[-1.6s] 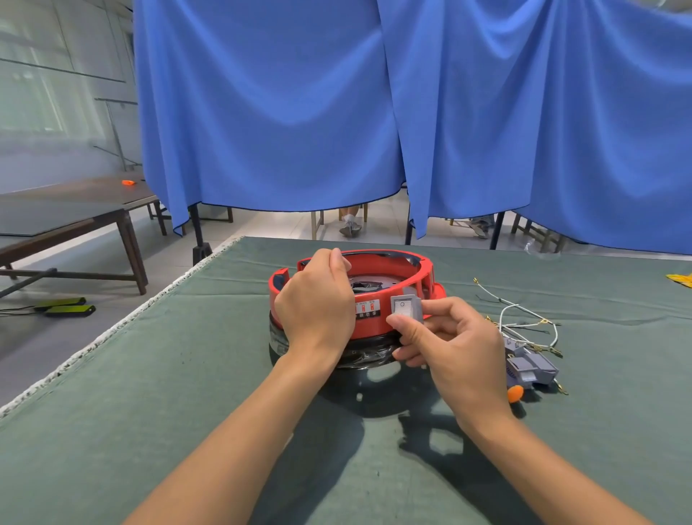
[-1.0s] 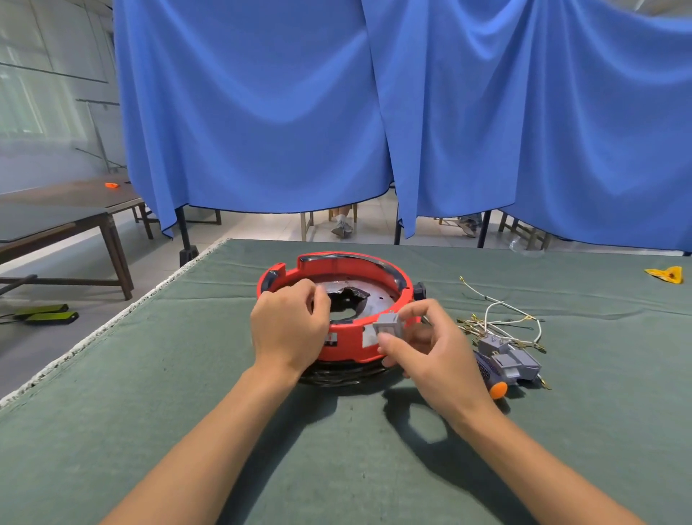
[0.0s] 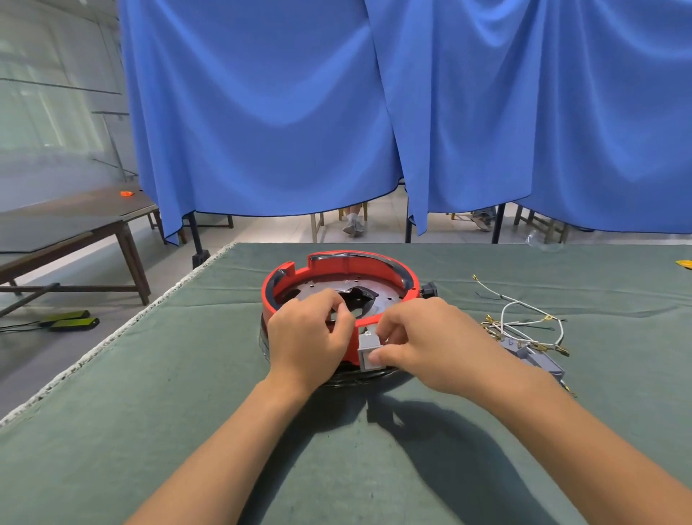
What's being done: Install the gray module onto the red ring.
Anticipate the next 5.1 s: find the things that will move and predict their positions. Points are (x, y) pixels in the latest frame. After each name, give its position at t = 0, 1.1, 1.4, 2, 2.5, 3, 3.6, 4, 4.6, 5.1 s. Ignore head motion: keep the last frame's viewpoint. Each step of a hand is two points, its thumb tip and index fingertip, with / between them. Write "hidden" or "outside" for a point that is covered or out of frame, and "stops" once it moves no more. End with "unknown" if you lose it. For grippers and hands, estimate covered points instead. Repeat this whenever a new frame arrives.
red ring on black round base: (341, 312) (339, 315) (336, 316) (337, 318) (343, 318) (345, 318) (345, 318) (344, 317) (356, 312) (355, 314)
gray switch module: (370, 350) (369, 346) (367, 341) (374, 334) (377, 348) (375, 343) (376, 340) hidden hidden hidden
gray switch module: hidden hidden hidden hidden hidden hidden hidden hidden (518, 367) (456, 314)
left hand: (341, 301)/(340, 319) (338, 306)/(332, 333) (338, 303)/(332, 333) (378, 328)/(342, 331) (374, 323)/(346, 332) (361, 347)/(350, 331) (367, 347)/(356, 331) (389, 326)/(379, 317) (398, 317)/(387, 327) (399, 315)/(387, 326)
right hand: (362, 351)/(376, 343) (385, 335)/(379, 334) (354, 353)/(372, 338) (379, 320)/(385, 324) (379, 327)/(374, 320) (386, 348)/(375, 319) (382, 346)/(378, 320) (398, 322)/(389, 296) (515, 338)/(509, 324) (453, 297)/(429, 301)

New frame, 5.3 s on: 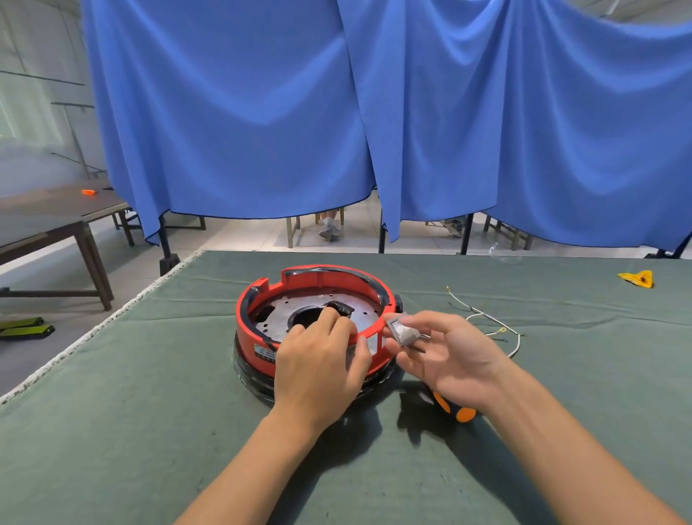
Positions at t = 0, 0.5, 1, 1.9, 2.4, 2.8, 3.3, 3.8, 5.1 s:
gray switch module: hidden (347, 351) (342, 348) (334, 350) (334, 350) (333, 349) (332, 349) hidden (331, 350)
gray switch module: (403, 332) (394, 330) (368, 349) (361, 347) (361, 344) (362, 346) (360, 346) (358, 348) (360, 343)
left hand: (360, 333)/(349, 342) (334, 322)/(335, 332) (333, 323)/(336, 333) (354, 347)/(344, 333) (359, 346)/(347, 334) (355, 342)/(348, 333) (357, 335)/(349, 332) (357, 329)/(354, 329) (356, 339)/(351, 331)
right hand: (393, 323)/(377, 320) (377, 333)/(389, 318) (361, 346)/(366, 334) (364, 354)/(366, 337) (365, 349)/(370, 343) (366, 346)/(365, 334) (367, 334)/(359, 313) (361, 329)/(358, 324) (355, 347)/(360, 328)

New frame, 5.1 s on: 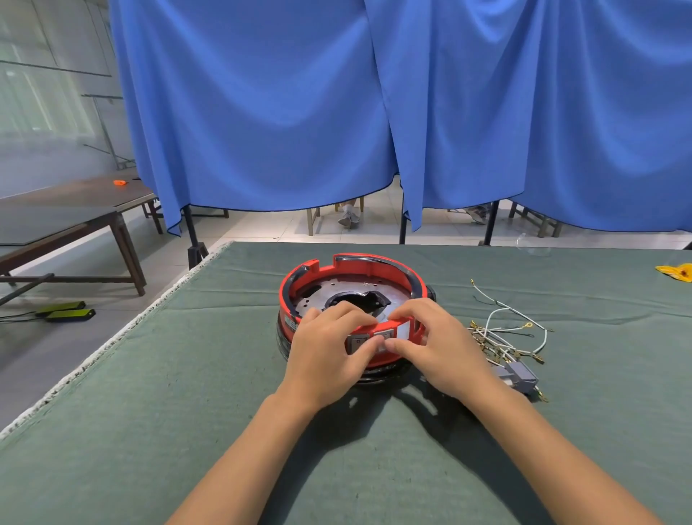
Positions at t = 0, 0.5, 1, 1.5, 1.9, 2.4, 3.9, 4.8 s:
red ring on black round base: (354, 315) (353, 317) (355, 329) (356, 329) (349, 321) stops
gray switch module: (386, 337) (383, 337) hidden hidden hidden hidden (367, 349) (366, 349)
gray switch module: hidden hidden hidden (465, 317) (445, 319) (426, 335) (393, 342) (392, 340)
left hand: (382, 333)/(377, 325) (388, 338)/(388, 326) (390, 336)/(379, 349) (375, 329)/(377, 344) (368, 321)/(366, 336) (368, 321)/(367, 337) (396, 347)/(376, 333) (393, 345)/(374, 332)
right hand: (381, 340)/(386, 322) (463, 335)/(442, 328) (487, 372)/(461, 354) (453, 302)/(457, 317) (442, 307)/(435, 316) (426, 349)/(423, 324) (395, 349)/(400, 342) (400, 342)/(401, 334)

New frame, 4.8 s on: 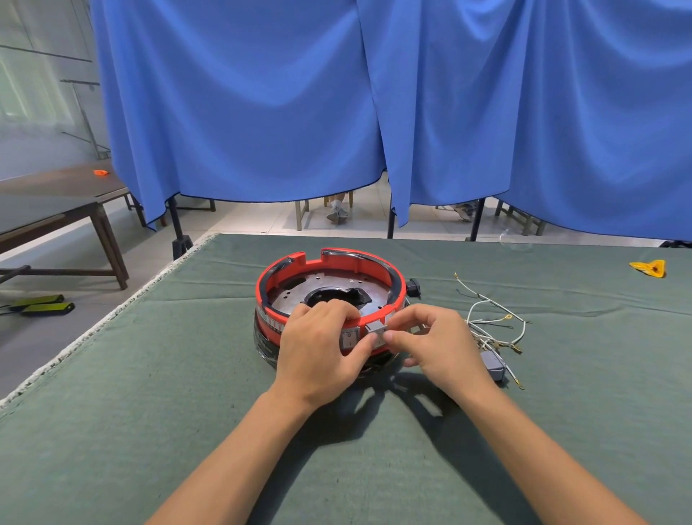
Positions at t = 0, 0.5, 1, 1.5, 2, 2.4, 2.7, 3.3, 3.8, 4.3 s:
gray switch module: (491, 366) (491, 366) (491, 366) (491, 366) (491, 366) (490, 367) (489, 368) (431, 332) (413, 327) (402, 319)
left hand: (376, 335)/(358, 322) (371, 327)/(352, 324) (367, 345)/(353, 325) (367, 346)/(354, 325) (368, 327)/(353, 326) (384, 334)/(383, 326) (381, 338)/(383, 330) (377, 336)/(380, 326) (375, 329)/(377, 322) (373, 329)/(374, 321)
right hand: (383, 332)/(384, 324) (378, 328)/(364, 305) (377, 343)/(362, 313) (372, 343)/(363, 314) (371, 329)/(362, 312) (425, 318)/(415, 320) (482, 338)/(476, 335) (406, 303)/(419, 326) (400, 339)/(403, 322) (384, 332)/(385, 303)

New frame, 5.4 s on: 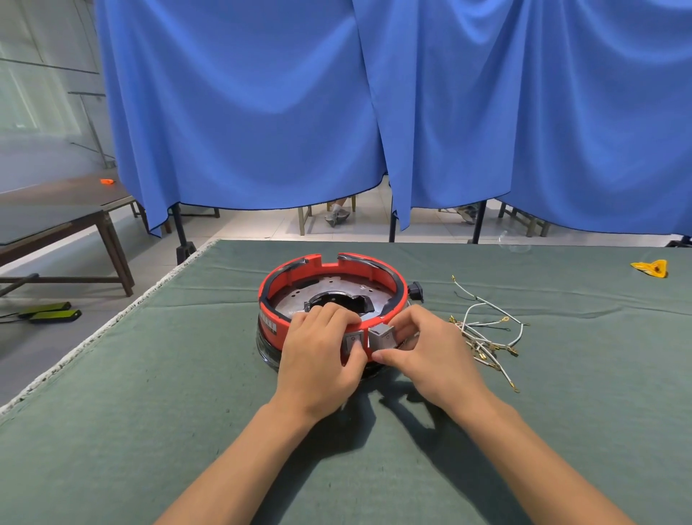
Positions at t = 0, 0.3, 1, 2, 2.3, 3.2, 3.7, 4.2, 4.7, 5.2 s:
red ring on black round base: (333, 314) (333, 313) (332, 316) (343, 316) (343, 316) (345, 317) (333, 325) (314, 325) (307, 313) (304, 319)
gray switch module: hidden hidden hidden hidden hidden hidden hidden (236, 326) (233, 306) (227, 309)
gray switch module: (354, 343) (352, 342) (345, 342) (335, 341) (335, 341) (335, 340) (292, 338) (248, 336) (241, 317) (233, 319)
gray switch module: (382, 337) (379, 337) (370, 341) (360, 340) (360, 341) (360, 343) (312, 345) (265, 348) (252, 328) (243, 331)
black plastic socket: (415, 291) (415, 291) (415, 291) (415, 291) (415, 291) (415, 291) (415, 291) (421, 291) (424, 290) (429, 300)
left hand: (360, 342)/(359, 328) (366, 336)/(360, 326) (371, 337)/(353, 328) (367, 345)/(346, 329) (365, 348)/(346, 327) (360, 338)/(348, 331) (354, 319)/(344, 334) (370, 313)/(356, 324) (346, 305)/(318, 328) (343, 298)/(344, 305)
right hand: (371, 356)/(389, 336) (362, 347)/(395, 342) (378, 338)/(369, 304) (366, 343)/(367, 324) (364, 356)/(367, 323) (363, 342)/(368, 323) (390, 348)/(375, 325) (405, 302)/(395, 294) (429, 301)/(427, 286) (428, 300)/(433, 286)

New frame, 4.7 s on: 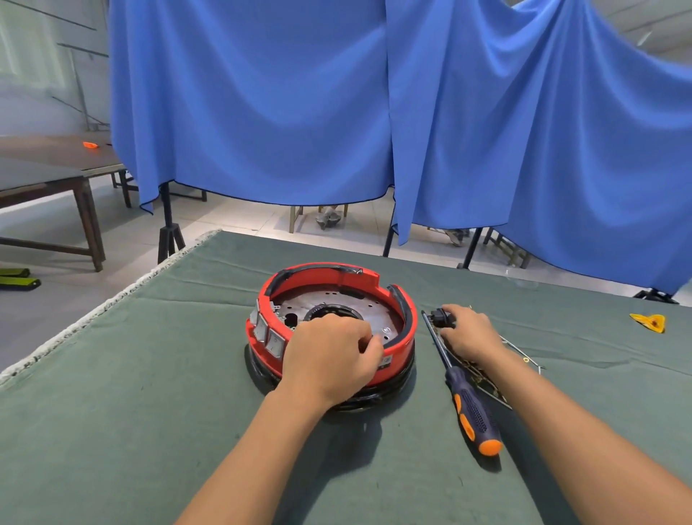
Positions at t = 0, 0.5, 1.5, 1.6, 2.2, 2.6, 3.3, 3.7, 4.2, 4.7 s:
red ring on black round base: (333, 333) (329, 339) (346, 352) (346, 351) stops
gray switch module: hidden hidden (280, 313) (282, 311) (285, 301) (286, 301) (286, 301) (286, 301) (287, 301) (299, 292)
gray switch module: (254, 316) (247, 318) (289, 304) (291, 301) (297, 293) (298, 294) (298, 294) (298, 294) (300, 294) (314, 288)
gray switch module: (262, 329) (252, 330) (299, 297) (301, 295) (312, 289) (312, 289) (312, 289) (312, 289) (315, 289) (330, 285)
gray switch module: (276, 344) (263, 345) (313, 293) (316, 291) (327, 286) (327, 287) (327, 287) (327, 287) (329, 288) (345, 286)
black plastic socket: (442, 318) (452, 331) (436, 330) (435, 339) (419, 338) (404, 331) (388, 325) (400, 332) (421, 330) (404, 345)
left hand: (379, 331)/(346, 352) (376, 323)/(373, 329) (433, 355)/(406, 345) (422, 360)/(390, 360) (400, 329)/(401, 327) (394, 306)/(393, 327) (376, 294)/(375, 317) (390, 302)/(393, 320) (389, 346)/(387, 346) (357, 347)/(362, 351)
right hand: (444, 330)/(442, 313) (448, 330)/(454, 316) (441, 335)/(427, 319) (441, 341)/(422, 322) (431, 340)/(415, 329) (410, 339)/(408, 321) (405, 333)/(400, 298) (389, 337)/(389, 312) (406, 339)/(411, 316) (388, 355)/(387, 328)

